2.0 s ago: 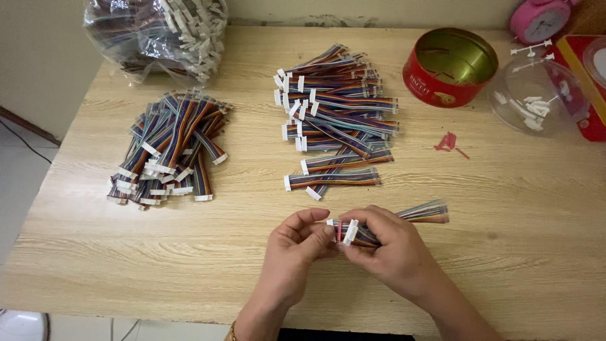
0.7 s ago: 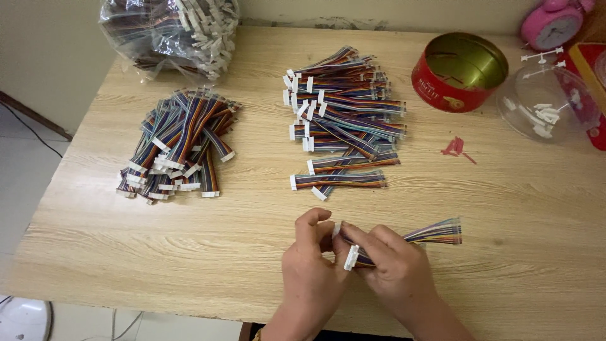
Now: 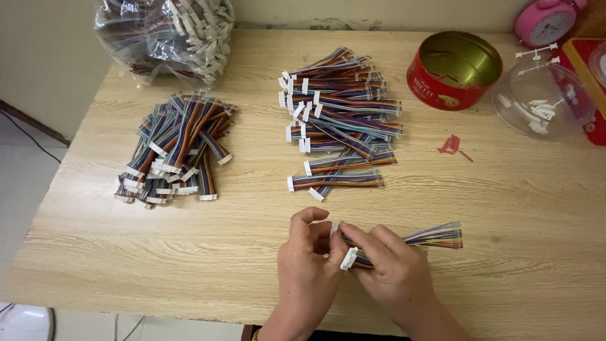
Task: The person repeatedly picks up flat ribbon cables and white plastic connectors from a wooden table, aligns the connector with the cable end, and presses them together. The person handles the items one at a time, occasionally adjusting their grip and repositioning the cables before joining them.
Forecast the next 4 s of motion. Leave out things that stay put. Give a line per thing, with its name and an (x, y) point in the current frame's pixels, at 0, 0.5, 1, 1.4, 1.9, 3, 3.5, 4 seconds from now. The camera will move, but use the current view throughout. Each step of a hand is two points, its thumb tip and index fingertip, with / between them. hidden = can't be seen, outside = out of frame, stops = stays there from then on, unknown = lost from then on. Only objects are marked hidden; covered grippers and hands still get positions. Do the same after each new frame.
rainbow ribbon cable with thick white connector: (363, 260) (366, 258) (367, 254) (365, 246) (368, 241) (391, 217) (467, 179) (488, 157)
rainbow ribbon cable with white connector: (407, 240) (412, 237) (410, 234) (406, 229) (390, 221) (374, 242) (342, 248) (342, 248)
rainbow ribbon cable with white connector: (336, 181) (336, 181) (336, 181) (336, 181) (336, 181) (336, 181) (327, 188) (330, 199)
thin red strip: (466, 155) (466, 155) (466, 155) (466, 155) (466, 155) (466, 155) (466, 155) (482, 151)
left hand: (341, 232)/(325, 214) (339, 236)/(344, 224) (335, 234)/(340, 223) (326, 228)/(336, 220) (324, 226)/(331, 216) (310, 235)/(317, 223) (294, 197)/(283, 179) (295, 214)/(291, 202)
right hand: (349, 263)/(345, 225) (360, 266)/(348, 222) (356, 264)/(344, 219) (359, 261)/(340, 213) (360, 249)/(365, 238) (376, 230)/(380, 229) (460, 179)/(462, 171) (476, 158)/(484, 162)

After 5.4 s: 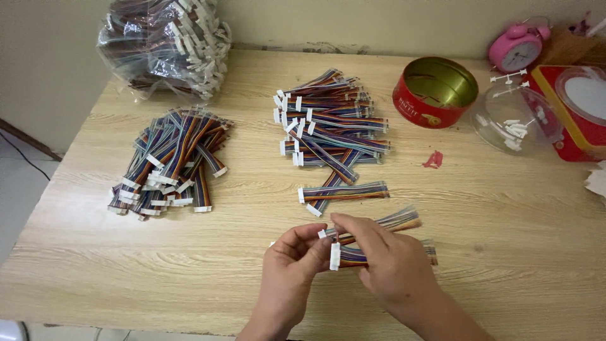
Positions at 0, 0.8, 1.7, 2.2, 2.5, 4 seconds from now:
rainbow ribbon cable with thick white connector: (355, 257) (394, 266) (368, 265) (351, 285) (354, 283) (368, 268)
rainbow ribbon cable with white connector: (381, 225) (354, 247) (407, 237) (410, 254) (402, 252) (407, 241)
left hand: (324, 241)/(326, 230) (327, 240)/(325, 230) (334, 250)/(336, 236) (339, 253)/(331, 228) (335, 251)/(323, 229) (339, 248)/(322, 222)
right hand: (361, 266)/(338, 220) (389, 270)/(391, 256) (351, 275)/(341, 237) (360, 272)/(343, 244) (354, 271)/(338, 240) (356, 279)/(343, 236)

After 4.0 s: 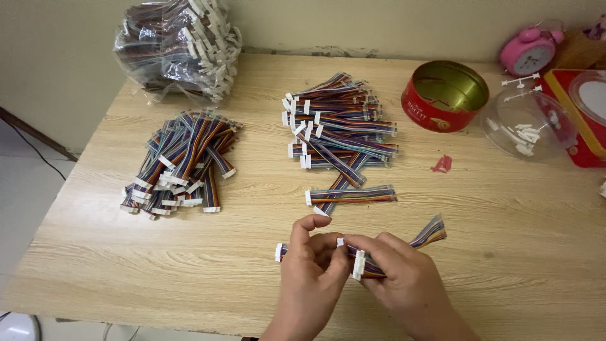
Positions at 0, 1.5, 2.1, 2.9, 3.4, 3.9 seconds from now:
left hand: (344, 248)/(328, 221) (342, 246)/(330, 221) (346, 250)/(334, 220) (344, 248)/(334, 219) (351, 246)/(344, 225) (349, 243)/(358, 244)
right hand: (360, 279)/(348, 236) (362, 274)/(351, 239) (366, 283)/(351, 237) (359, 280)/(351, 239) (356, 272)/(357, 237) (369, 275)/(362, 232)

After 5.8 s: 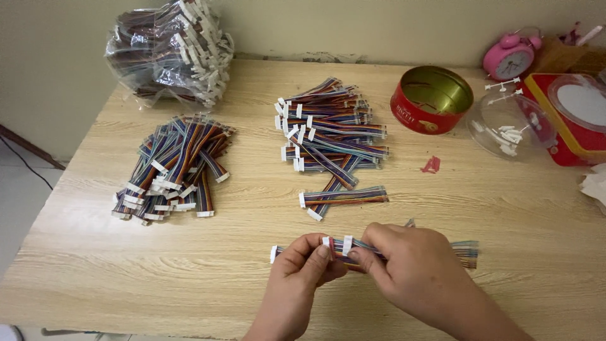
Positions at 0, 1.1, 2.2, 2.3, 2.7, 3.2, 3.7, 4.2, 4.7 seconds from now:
rainbow ribbon cable with thick white connector: (364, 247) (361, 239) (361, 250) (359, 250) (355, 247) (348, 253) (404, 201) (457, 173) (442, 167)
rainbow ribbon cable with white connector: (369, 246) (362, 251) (337, 248) (333, 246) (332, 246) (332, 251) (348, 258) stops
left hand: (324, 247)/(334, 246) (324, 243)/(337, 245) (325, 246)/(338, 243) (323, 246)/(336, 245) (324, 248)/(334, 244) (333, 259)/(339, 252) (300, 251)/(293, 230) (306, 209)/(303, 188) (308, 212)/(299, 204)
right hand: (355, 254)/(375, 249) (348, 263)/(349, 227) (344, 267)/(332, 235) (346, 270)/(336, 234) (350, 256)/(366, 250) (344, 266)/(361, 262) (381, 219)/(396, 217) (446, 179)/(454, 177) (425, 172)/(432, 169)

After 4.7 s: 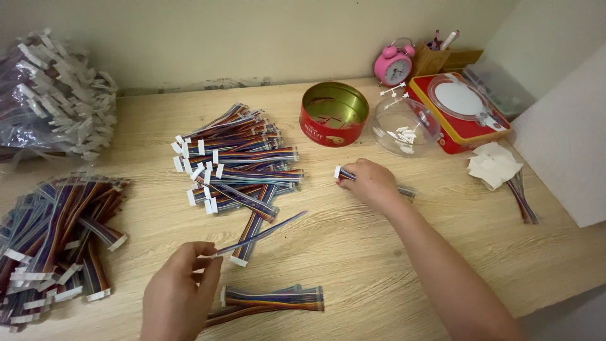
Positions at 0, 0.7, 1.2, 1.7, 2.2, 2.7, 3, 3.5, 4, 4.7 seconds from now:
rainbow ribbon cable with thick white connector: (352, 176) (361, 187) (265, 288) (260, 298) (263, 301) (387, 239) (390, 246) (266, 301) (263, 320) (258, 328)
rainbow ribbon cable with white connector: (259, 235) (258, 233) (266, 254) (273, 251) (290, 263) (293, 258) (297, 251) (300, 263) (313, 273) (310, 283)
left hand: (220, 259)/(210, 252) (209, 273)/(217, 262) (223, 282)/(225, 265) (229, 287)/(230, 270) (239, 286)/(234, 271) (225, 280)/(222, 262) (228, 267)/(228, 253) (240, 282)/(229, 263) (247, 294)/(242, 279) (249, 292)/(230, 286)
right hand: (338, 184)/(345, 179) (342, 199)/(343, 194) (246, 307)/(225, 284) (261, 303)/(230, 270) (263, 305)/(235, 276) (358, 239)/(357, 245) (358, 253)/(363, 243) (271, 307)/(240, 267) (275, 303)/(245, 284) (263, 308)/(241, 290)

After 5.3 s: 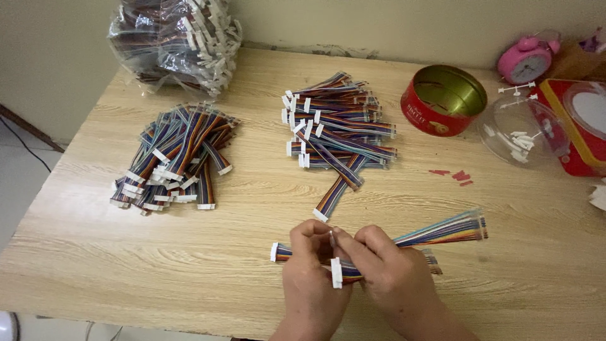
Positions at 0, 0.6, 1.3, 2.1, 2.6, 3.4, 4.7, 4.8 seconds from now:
rainbow ribbon cable with thick white connector: (350, 273) (373, 259) (382, 260) (373, 255) (369, 248) (360, 246) (497, 196) (491, 184)
rainbow ribbon cable with white connector: (413, 238) (408, 234) (407, 231) (407, 231) (390, 222) (377, 222) (384, 235) (384, 235)
thin red strip: (332, 241) hidden hidden (345, 245) (331, 234) hidden hidden hidden
left hand: (343, 245)/(323, 229) (342, 241)/(322, 225) (339, 245)/(337, 228) (336, 238)/(348, 240) (322, 228)/(331, 230) (338, 246)/(344, 243) unknown
right hand: (351, 256)/(342, 236) (361, 267)/(343, 232) (353, 263)/(342, 235) (367, 267)/(340, 233) (361, 260)/(366, 253) (356, 255)/(373, 259) (482, 202)/(491, 200) (480, 186)/(489, 180)

